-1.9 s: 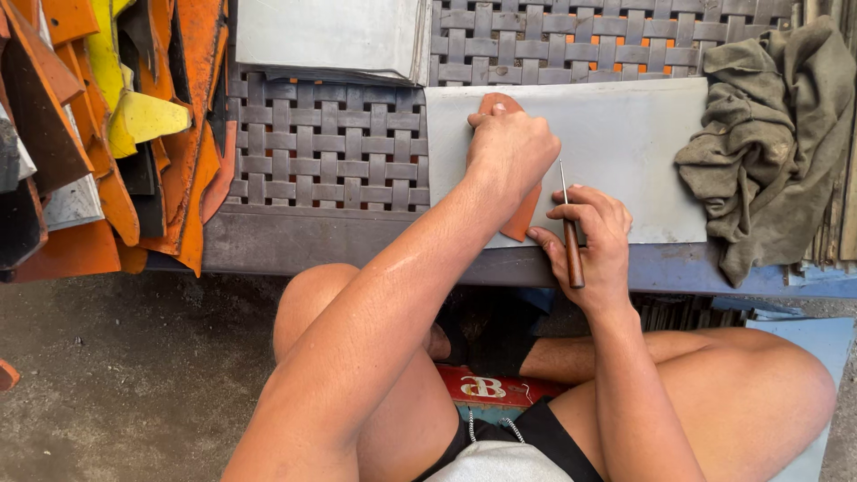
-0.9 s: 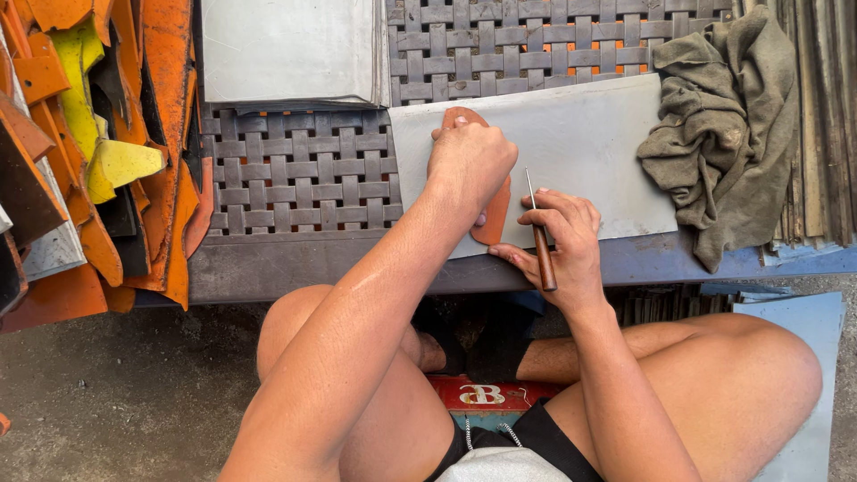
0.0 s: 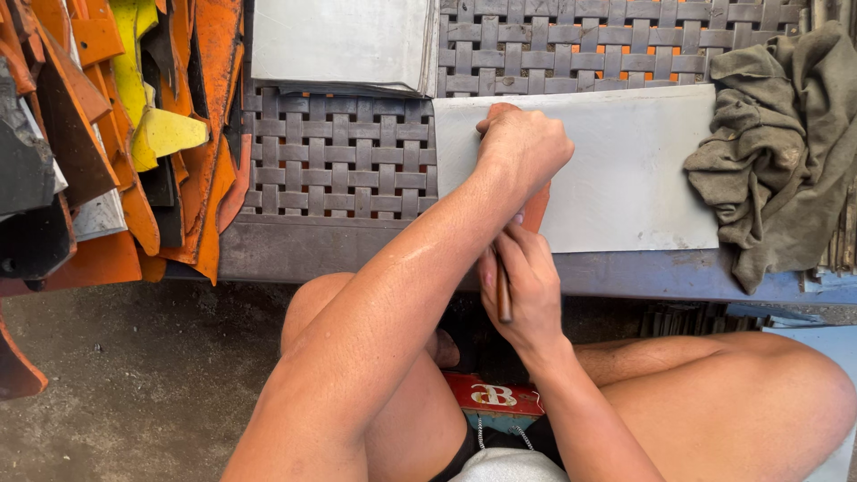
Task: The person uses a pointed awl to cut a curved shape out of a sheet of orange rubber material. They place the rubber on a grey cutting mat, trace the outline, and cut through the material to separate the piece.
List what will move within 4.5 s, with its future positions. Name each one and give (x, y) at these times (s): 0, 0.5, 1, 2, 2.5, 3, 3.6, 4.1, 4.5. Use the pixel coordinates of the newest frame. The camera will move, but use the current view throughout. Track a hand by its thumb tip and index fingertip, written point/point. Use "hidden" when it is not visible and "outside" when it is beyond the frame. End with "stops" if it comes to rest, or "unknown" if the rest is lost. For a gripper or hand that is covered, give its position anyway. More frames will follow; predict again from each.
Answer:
curved orange template piece: (536, 201) (539, 196) (538, 192) (536, 199) (534, 214) (539, 208) (510, 109) (508, 117) (513, 190)
wooden-handled awl: (502, 284) (577, 254) (569, 253) (604, 334) (584, 335) (507, 277) (538, 306) (536, 208) (534, 120)
left hand: (512, 169)/(523, 150) (505, 210)/(516, 165) (506, 212)/(514, 163) (504, 210)/(515, 157) (516, 160)/(528, 152) (512, 161)/(526, 150) (511, 172)/(527, 151) (515, 179)/(535, 150) (508, 186)/(520, 134)
right hand: (489, 256)/(497, 235) (527, 249)/(562, 240) (527, 244)/(554, 248) (588, 287)/(579, 269) (564, 278)/(545, 265) (484, 245)/(497, 237) (522, 266)/(519, 259) (764, 214)/(761, 219) (483, 132)/(491, 129)

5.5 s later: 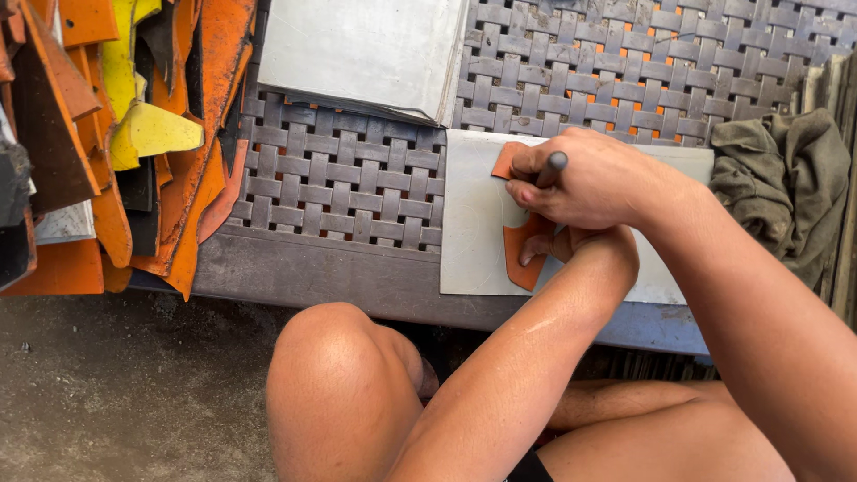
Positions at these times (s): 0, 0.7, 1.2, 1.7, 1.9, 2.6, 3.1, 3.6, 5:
curved orange template piece: (529, 233) (527, 236) (542, 223) (545, 223) (536, 237) (492, 284) (548, 310) (591, 288) (591, 277)
wooden-handled awl: (549, 170) (516, 170) (539, 95) (522, 86) (664, 142) (645, 300) (656, 300) (626, 321) (625, 311)
grey rectangular sheet: (576, 221) (576, 221) (576, 221) (576, 221) (576, 221) (576, 271) (578, 278) (588, 280) (599, 285)
left hand: (531, 250)/(549, 196) (528, 248)/(548, 191) (523, 250)/(542, 189) (513, 249)/(533, 184) (520, 251)/(539, 190) (460, 335)/(460, 297) (496, 278)/(524, 255) (553, 342)/(549, 253) (548, 351)/(564, 247)
right hand: (512, 190)/(528, 192) (471, 172)/(506, 173) (497, 109)/(521, 134) (511, 87)/(533, 100) (609, 119)/(636, 129) (614, 285)/(641, 275) (642, 276)/(655, 263) (571, 372)/(597, 277) (563, 363)/(599, 274)

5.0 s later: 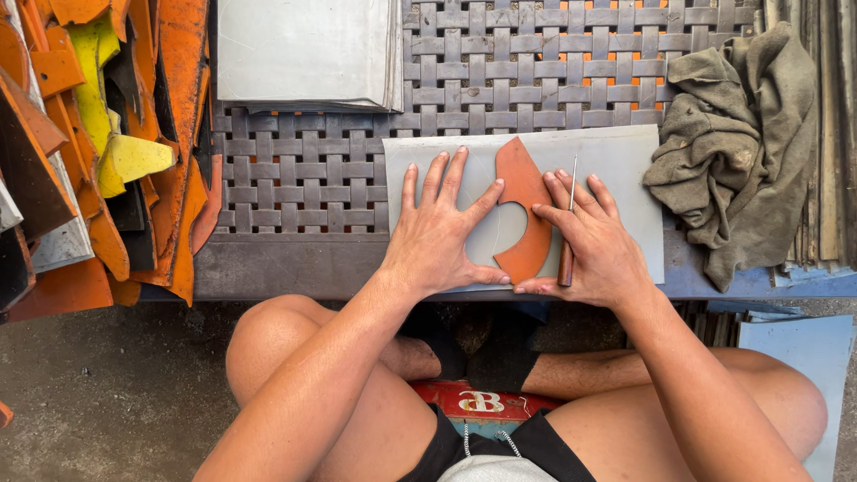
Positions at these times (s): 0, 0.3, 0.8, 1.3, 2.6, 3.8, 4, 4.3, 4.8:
curved orange template piece: (532, 212) (530, 213) (531, 213) (531, 211) (539, 195) stops
wooden-handled awl: (568, 238) (565, 239) (566, 239) (566, 240) (604, 149) (588, 341) (586, 334) (597, 316) (542, 361)
right hand: (517, 298)/(539, 206) (517, 298)/(538, 207) (516, 297)/(539, 208) (517, 296)/(539, 209) (566, 128)/(554, 147) (556, 303)/(537, 304) (556, 298)/(536, 301) (563, 276)/(547, 293) (515, 316)/(515, 305)

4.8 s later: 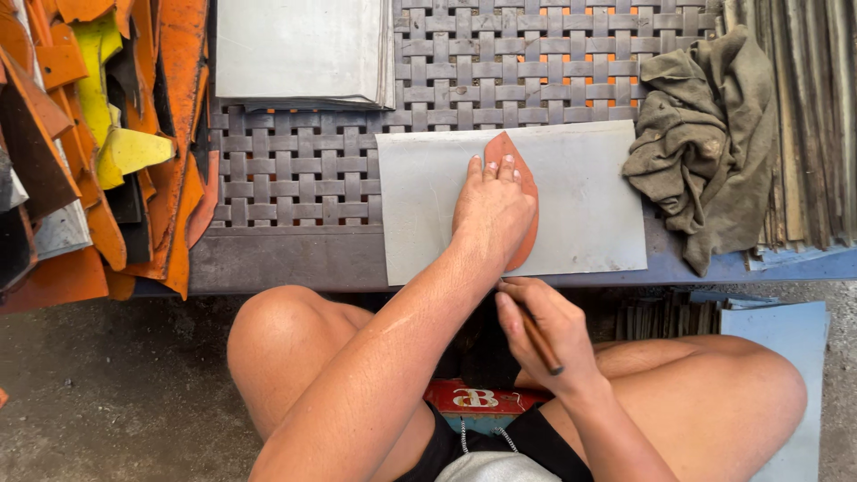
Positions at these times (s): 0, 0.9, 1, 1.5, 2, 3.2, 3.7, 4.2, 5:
curved orange template piece: (526, 187) (522, 170) (514, 163) (503, 236) (491, 155) (519, 214) (521, 209) (522, 206) (480, 192)
wooden-handled awl: (533, 335) (664, 364) (726, 353) (507, 187) (471, 225) (504, 138) (494, 125) (480, 113) (613, 197)
left hand: (492, 227)/(510, 184) (500, 223)/(512, 194) (506, 224)/(512, 200) (524, 233)/(545, 199) (516, 237)/(540, 202) (501, 239)/(533, 201) (496, 240)/(530, 200) (494, 240)/(523, 186) (480, 260)/(511, 210)
right hand: (506, 293)/(506, 283) (618, 298)/(626, 306) (660, 282)/(654, 270) (484, 195)/(503, 195) (459, 232)/(464, 224) (472, 150)/(493, 158) (469, 148)/(499, 158) (459, 136)/(479, 140) (584, 179)/(587, 168)

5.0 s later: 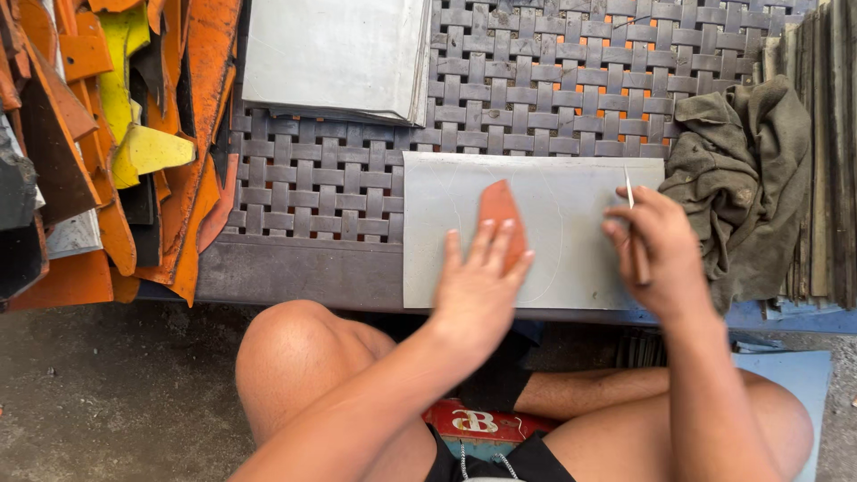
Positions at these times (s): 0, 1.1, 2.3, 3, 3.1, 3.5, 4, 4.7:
curved orange template piece: (501, 221) (476, 271) (552, 232) (553, 234) (552, 234) (553, 234) (548, 214) (550, 221)
wooden-handled awl: (637, 241) (601, 278) (595, 279) (595, 279) (594, 279) (592, 280) (624, 249) (581, 104)
grey rectangular sheet: (536, 233) (505, 241) (492, 236) stops
left hand: (496, 289)/(530, 241) (460, 318)/(468, 240) (537, 273)/(534, 208) (538, 277)/(533, 209) (537, 277)/(533, 209) (539, 277)/(533, 205) (531, 252)/(545, 198) (523, 248)/(543, 198)
right hand: (609, 220)/(613, 209) (573, 254)/(579, 243) (547, 314)/(558, 251) (547, 315)/(558, 254) (546, 316)/(557, 254) (546, 315)/(556, 255) (598, 237)/(584, 214) (542, 99)/(542, 135)

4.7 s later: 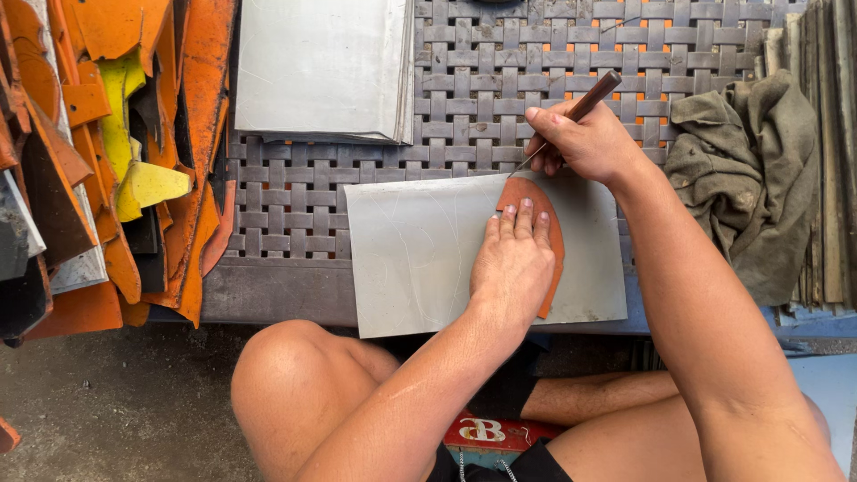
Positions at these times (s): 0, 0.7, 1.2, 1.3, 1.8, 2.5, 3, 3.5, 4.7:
curved orange template piece: (546, 234) (545, 241) (545, 273) (548, 272) (547, 274) (539, 281) (543, 274) stops
wooden-handled awl: (573, 115) (597, 333) (550, 400) (525, 376) (512, 352) (765, 388) (598, 321) stops
left hand: (520, 263)/(539, 211) (521, 253)/(536, 206) (524, 259)/(533, 246) (522, 261)/(536, 244) (535, 242)/(545, 235) (534, 240)/(543, 238) (516, 273)/(529, 247) (515, 274)/(528, 245) (522, 280)/(525, 245)
right hand: (533, 112)/(535, 148) (579, 288)/(580, 314) (539, 363)/(539, 336) (516, 348)/(524, 318) (496, 322)/(507, 303) (728, 373)/(739, 350) (550, 315)/(587, 294) (551, 315)/(589, 295) (546, 324)/(590, 297)

